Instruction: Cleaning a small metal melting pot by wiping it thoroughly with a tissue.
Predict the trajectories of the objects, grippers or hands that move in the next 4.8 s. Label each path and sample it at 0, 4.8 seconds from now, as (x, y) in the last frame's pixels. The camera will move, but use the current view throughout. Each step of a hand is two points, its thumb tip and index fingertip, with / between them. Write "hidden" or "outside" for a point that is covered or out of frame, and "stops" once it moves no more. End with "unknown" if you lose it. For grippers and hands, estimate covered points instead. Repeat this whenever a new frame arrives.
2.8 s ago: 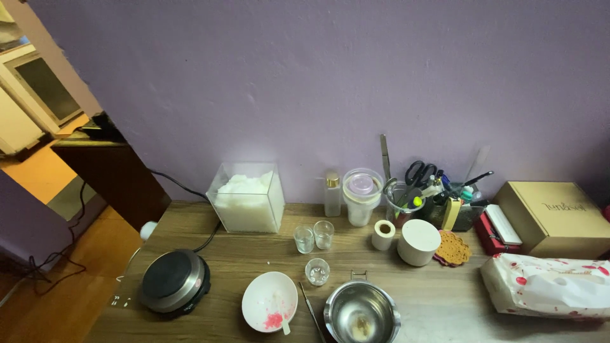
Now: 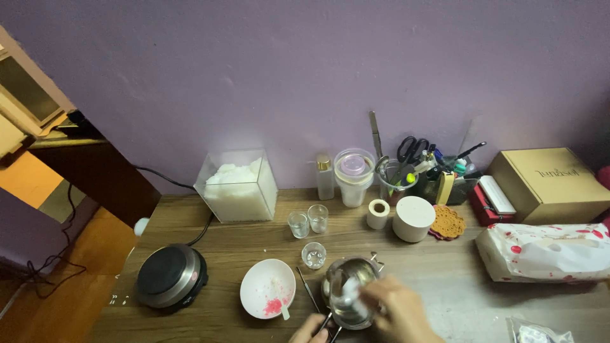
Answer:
right hand: (366, 306)/(356, 294) (360, 298)/(343, 286)

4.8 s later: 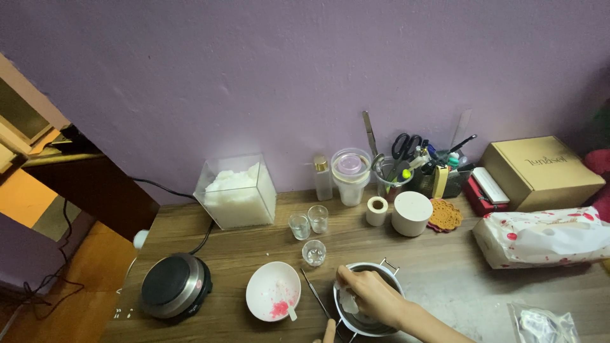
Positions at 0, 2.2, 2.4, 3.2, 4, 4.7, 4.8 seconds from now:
white tissue: (349, 300) (335, 292) (337, 298) (364, 304) (356, 294) (346, 300) (346, 297)
right hand: (363, 296)/(346, 285) (352, 308)/(330, 310) (357, 312)/(337, 319) (372, 302)/(373, 293) (375, 270)/(368, 263) (350, 293)/(347, 285) (353, 285)/(355, 287)

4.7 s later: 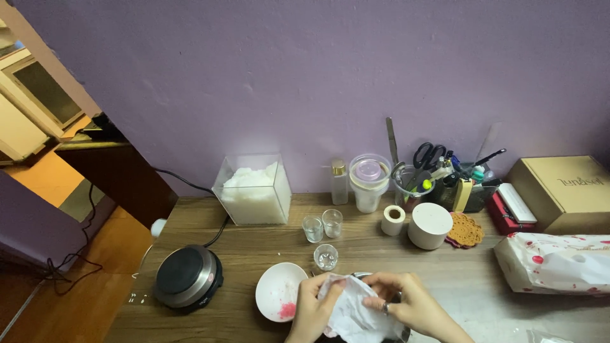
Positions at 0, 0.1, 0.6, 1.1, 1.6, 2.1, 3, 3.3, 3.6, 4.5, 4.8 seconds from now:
white tissue: (356, 308) (357, 305) (362, 281) (359, 300) (358, 302) (353, 293) (358, 299) (356, 321) (363, 291) (351, 283) (349, 283)
left hand: (345, 282)/(351, 288) (347, 289)/(352, 271) (333, 278)/(335, 262) (348, 301)/(324, 291) (354, 302)/(358, 300) (329, 272)/(337, 281) outside/(336, 336) outside/(337, 333) outside/(339, 330) outside/(339, 325) outside/(340, 327)
right hand: (362, 301)/(358, 292) (364, 293)/(367, 295) (390, 270)/(386, 270) (374, 296)/(386, 288) (363, 293)/(358, 261) (377, 281)/(363, 287) (362, 308)/(362, 298) (377, 321)/(364, 324) (382, 300)/(366, 296) (373, 303)/(352, 280) (373, 304)/(358, 296)

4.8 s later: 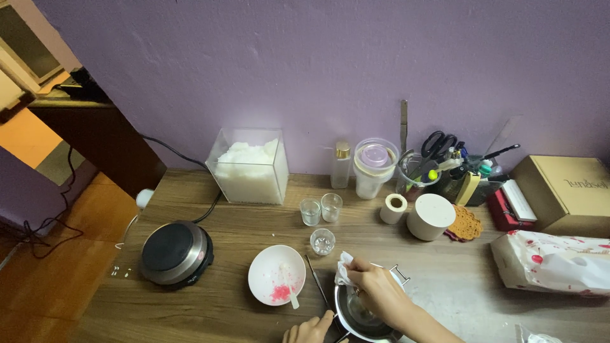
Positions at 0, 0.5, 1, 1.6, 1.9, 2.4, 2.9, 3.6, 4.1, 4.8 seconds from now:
small steel melting pot with black handle: (370, 303) (369, 302) (370, 298) (348, 290) (354, 290) (355, 287) (352, 287) (353, 289) (346, 283) (341, 260)
white tissue: (345, 270) (345, 274) (341, 309) (362, 276) (357, 286) (349, 303) (397, 312) (437, 288) (410, 299) (403, 309)
left hand: (354, 341)/(331, 311) (349, 340)/(331, 311) (348, 340)/(334, 308) (329, 331)/(315, 301) (329, 307)/(327, 309) (327, 314)/(327, 301) (325, 327)/(318, 299) (334, 333)/(318, 318) (331, 328)/(315, 342) (335, 324)/(331, 321)
right hand: (368, 292)/(354, 283) (364, 296)/(359, 289) (340, 314)/(344, 319) (373, 300)/(361, 291) (365, 284)/(359, 279) (361, 302)/(353, 303) (418, 321)/(391, 290) (434, 288)/(441, 278) (407, 297)/(404, 290) (411, 310)/(399, 315)

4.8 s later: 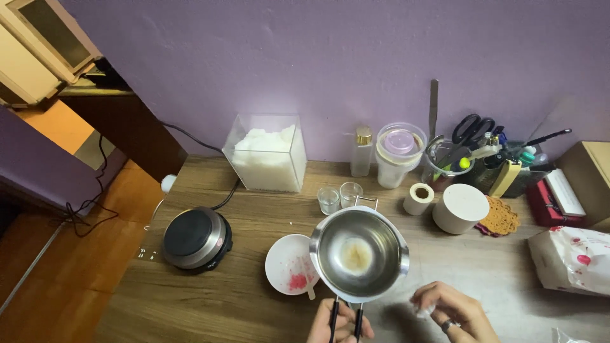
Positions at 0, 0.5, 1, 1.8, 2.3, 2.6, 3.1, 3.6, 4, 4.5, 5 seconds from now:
small steel melting pot with black handle: (359, 254) (329, 248) (273, 222) (193, 229) (202, 231) stops
left hand: (351, 321)/(347, 317) (331, 311)/(349, 310) (280, 306)/(286, 307) (249, 295)/(258, 304) (250, 286)/(260, 295) stops

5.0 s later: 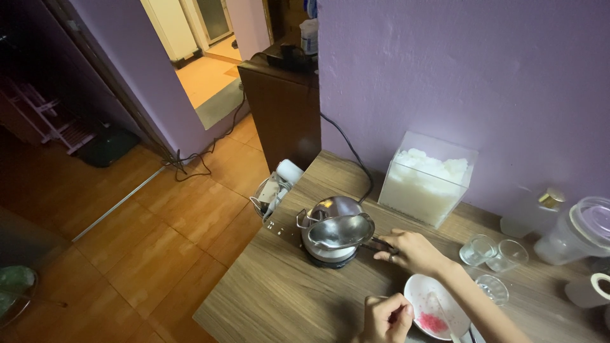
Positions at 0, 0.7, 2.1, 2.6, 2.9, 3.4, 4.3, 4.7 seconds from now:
left hand: (412, 308)/(407, 317) (412, 308)/(408, 317) (411, 299)/(406, 310) (404, 297)/(399, 306) (398, 293)/(396, 305) stops
right hand: (376, 259)/(376, 248) (374, 257)/(381, 249) (379, 251)/(381, 233) (380, 252)/(390, 237) (377, 252)/(383, 237) (372, 252)/(379, 242) (368, 250)/(377, 243) (367, 250)/(376, 243)

